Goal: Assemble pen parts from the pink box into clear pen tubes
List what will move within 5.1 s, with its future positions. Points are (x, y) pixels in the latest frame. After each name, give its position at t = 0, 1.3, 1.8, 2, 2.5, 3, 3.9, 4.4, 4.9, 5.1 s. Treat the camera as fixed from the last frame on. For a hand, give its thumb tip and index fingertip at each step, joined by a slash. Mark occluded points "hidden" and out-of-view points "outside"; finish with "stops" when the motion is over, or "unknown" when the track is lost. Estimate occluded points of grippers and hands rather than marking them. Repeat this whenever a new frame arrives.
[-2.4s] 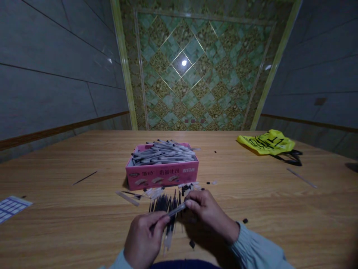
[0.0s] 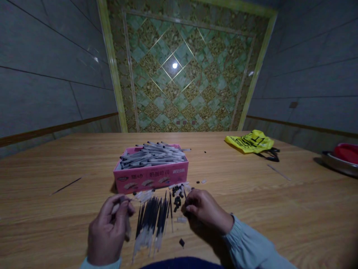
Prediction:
clear pen tube: (117, 206) (123, 199) (121, 203) (124, 204) (121, 201) (143, 201) (160, 212) (140, 198) (146, 205) (149, 206)
thin black ink refill: (185, 195) (184, 193) (157, 223) (156, 221) (153, 223) (167, 193) hidden hidden hidden hidden
left hand: (130, 201)/(128, 198) (135, 198)/(131, 193) (128, 199)/(126, 198) (130, 201)/(128, 199) (126, 199)/(126, 193) (142, 209)/(150, 197) (156, 220)/(165, 210) (140, 205)/(142, 198) (147, 211)/(150, 200) (150, 212)/(153, 203)
right hand: (190, 208)/(187, 209) (189, 197)/(191, 200) (165, 229)/(167, 231) (165, 234)/(167, 235) (165, 228)/(167, 230) (180, 190)/(180, 192) (173, 208)/(173, 198) (201, 200)/(198, 199) (191, 211)/(187, 211) (189, 211)/(188, 213)

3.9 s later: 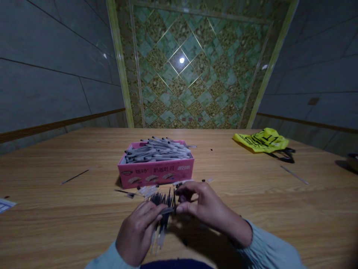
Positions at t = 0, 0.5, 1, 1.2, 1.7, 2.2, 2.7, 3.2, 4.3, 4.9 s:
clear pen tube: (162, 212) (140, 195) (147, 204) (151, 205) (159, 209) (162, 210) (162, 212) stops
small black end plug: hidden hidden hidden hidden (177, 198) (174, 205) (173, 206) hidden hidden hidden
left hand: (159, 217)/(168, 207) (143, 200)/(145, 193) (150, 207)/(153, 196) (153, 208)/(156, 199) (157, 213)/(164, 205) (158, 215)/(165, 208) (159, 217)/(167, 211) (159, 219)/(166, 211) stops
right hand: (177, 206)/(177, 195) (206, 199)/(203, 198) (195, 210)/(191, 209) (193, 210)/(192, 211) (175, 201)/(176, 198) (174, 208)/(174, 203) (174, 207)/(173, 207) (174, 205)/(179, 215) (174, 208)/(179, 216) (174, 210)/(180, 219)

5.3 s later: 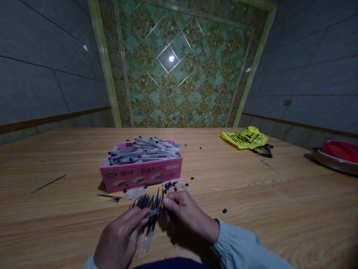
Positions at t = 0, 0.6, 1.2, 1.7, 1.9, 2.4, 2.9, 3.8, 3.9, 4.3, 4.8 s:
clear pen tube: (148, 214) (146, 212) (146, 212) (119, 212) (122, 212) (131, 210) (136, 207) (141, 212) (139, 213) (140, 217) (135, 209)
small black end plug: hidden hidden hidden (111, 188) (108, 195) (104, 201) (106, 209) (109, 215) (107, 217) (108, 220) (102, 213)
small clear pen cap: hidden hidden hidden (162, 206) (158, 214) (156, 216) (158, 207) (164, 209) (163, 208) (163, 215) (159, 206)
left hand: (145, 221)/(151, 211) (144, 218)/(149, 208) (144, 219)/(149, 208) (124, 201)/(124, 197) (124, 205)/(122, 200) (130, 202)/(130, 197) (136, 204)/(134, 200) (140, 207)/(128, 212) (141, 208)/(128, 212) (144, 214)/(132, 217) (138, 205)/(125, 207)
right hand: (165, 198)/(169, 214) (168, 221)/(163, 222) (177, 212)/(178, 210) (165, 210)/(166, 207) (161, 219)/(162, 215) (159, 220)/(161, 216) (163, 208)/(161, 208) (165, 208)/(164, 214) (164, 206)/(168, 218) (165, 208)/(173, 219) (159, 209)/(158, 210)

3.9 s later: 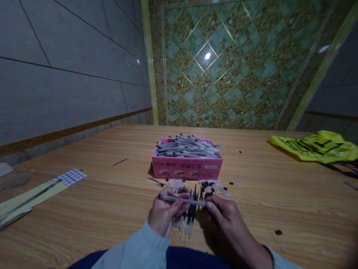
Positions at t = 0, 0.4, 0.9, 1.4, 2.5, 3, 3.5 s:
clear pen tube: (183, 201) (185, 205) (180, 196) (181, 199) (185, 190) (182, 138) (175, 141)
small black end plug: (159, 197) (161, 199) (156, 192) (159, 194) (167, 182) hidden hidden
left hand: (187, 198)/(174, 198) (191, 203)/(179, 202) (183, 194)/(172, 193) (186, 197)/(173, 196) (179, 188)/(175, 183) (150, 181)/(148, 177) (152, 181)/(151, 177)
right hand: (206, 202)/(209, 215) (208, 204)/(215, 218) (201, 204)/(200, 205) (207, 209)/(202, 210) (206, 198)/(206, 201) (189, 141)/(189, 142) (183, 141)/(181, 142)

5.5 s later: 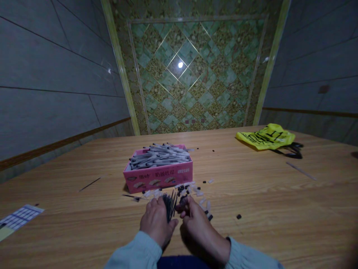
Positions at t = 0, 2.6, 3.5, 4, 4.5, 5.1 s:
bunch of black ink refills: (167, 207) hidden outside outside stops

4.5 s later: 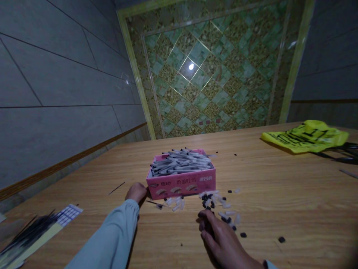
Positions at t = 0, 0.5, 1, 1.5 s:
dark slim pen part: hidden hidden (145, 197) (140, 220)
left hand: (148, 187)/(146, 183) (146, 190)/(144, 186) (142, 200)/(140, 196) (132, 223)/(132, 226)
right hand: (207, 232)/(199, 218) (204, 232)/(198, 221) (205, 234)/(199, 223) (205, 236)/(199, 229)

